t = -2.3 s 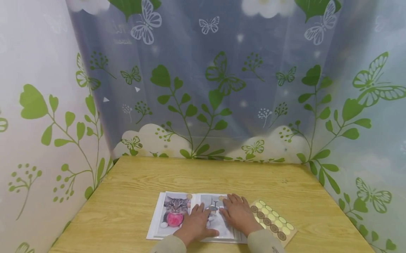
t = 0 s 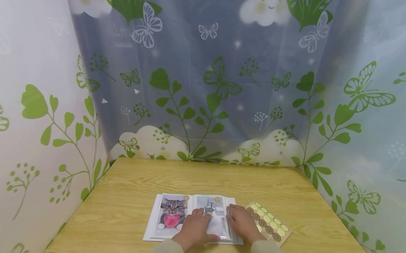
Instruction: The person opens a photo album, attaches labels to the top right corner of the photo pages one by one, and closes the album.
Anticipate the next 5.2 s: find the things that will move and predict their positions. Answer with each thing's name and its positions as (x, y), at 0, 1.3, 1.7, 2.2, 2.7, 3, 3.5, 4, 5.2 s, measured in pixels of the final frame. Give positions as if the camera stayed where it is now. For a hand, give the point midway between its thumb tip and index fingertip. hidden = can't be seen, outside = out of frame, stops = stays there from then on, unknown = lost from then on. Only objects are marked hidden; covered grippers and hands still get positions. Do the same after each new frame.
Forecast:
left hand: (214, 223) (212, 222) (211, 220) (208, 215) (202, 214) (198, 214) (188, 216) (183, 217) (193, 206)

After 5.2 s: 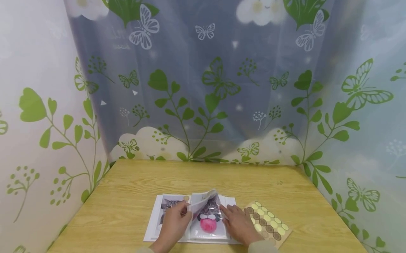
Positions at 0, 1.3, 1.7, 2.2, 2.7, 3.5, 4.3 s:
left hand: (193, 206) (162, 217) (157, 220) (155, 224) (154, 220) (181, 206) (221, 204)

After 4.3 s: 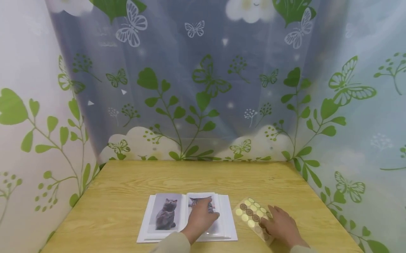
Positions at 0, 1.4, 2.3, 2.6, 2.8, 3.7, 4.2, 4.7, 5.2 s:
sheet of round stickers: (256, 218) (254, 216) (250, 207) (247, 204) (243, 200) (240, 193) (236, 188) (234, 189) (231, 190)
round brown sticker label: hidden hidden hidden hidden hidden (254, 200) (248, 193) (246, 196) hidden
left hand: (214, 202) (236, 205) (233, 194) (232, 191) (231, 186) (221, 182) (228, 187) (229, 191) (230, 193)
right hand: (262, 208) (258, 218) (257, 208) (257, 206) (256, 204) (254, 197) (251, 192) (249, 193) (243, 193)

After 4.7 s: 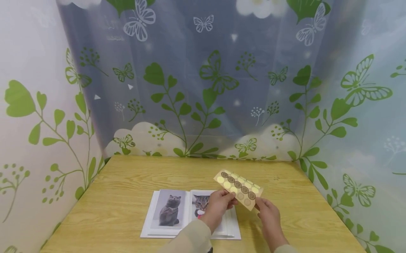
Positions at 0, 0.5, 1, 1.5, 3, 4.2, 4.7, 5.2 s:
sheet of round stickers: (239, 188) (236, 189) (234, 188) (231, 188) (229, 188) (230, 188) (232, 192) (241, 204)
round brown sticker label: (251, 195) hidden hidden hidden hidden (243, 203) (247, 206) (258, 202)
left hand: (234, 190) (235, 192) (236, 194) (237, 195) (236, 196) (235, 195) (233, 194) (239, 204)
right hand: (254, 193) (247, 192) (239, 195) (238, 196) (237, 197) (243, 197) (247, 197) (256, 194)

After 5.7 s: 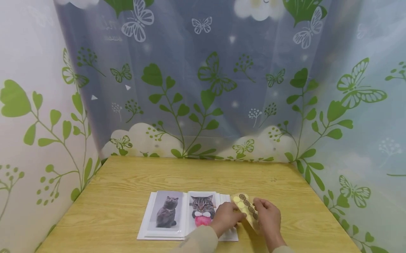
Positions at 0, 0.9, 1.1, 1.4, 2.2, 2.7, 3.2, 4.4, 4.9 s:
sheet of round stickers: (247, 210) (255, 213) stops
round brown sticker label: (254, 203) (239, 201) (235, 200) (228, 198) (213, 197) (201, 195) (192, 191) (182, 193) (178, 198)
left hand: (241, 210) (221, 201) (215, 200) (205, 200) (178, 205) (171, 215) stops
right hand: (252, 196) (238, 196) (234, 195) (229, 194) (215, 192) (202, 191) (191, 187) (181, 189) (179, 196)

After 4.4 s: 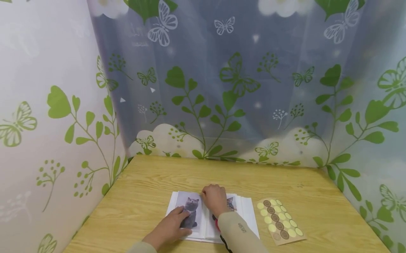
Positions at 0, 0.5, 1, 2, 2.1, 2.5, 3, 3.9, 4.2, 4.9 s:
right hand: (202, 190) (199, 196) (199, 200) stops

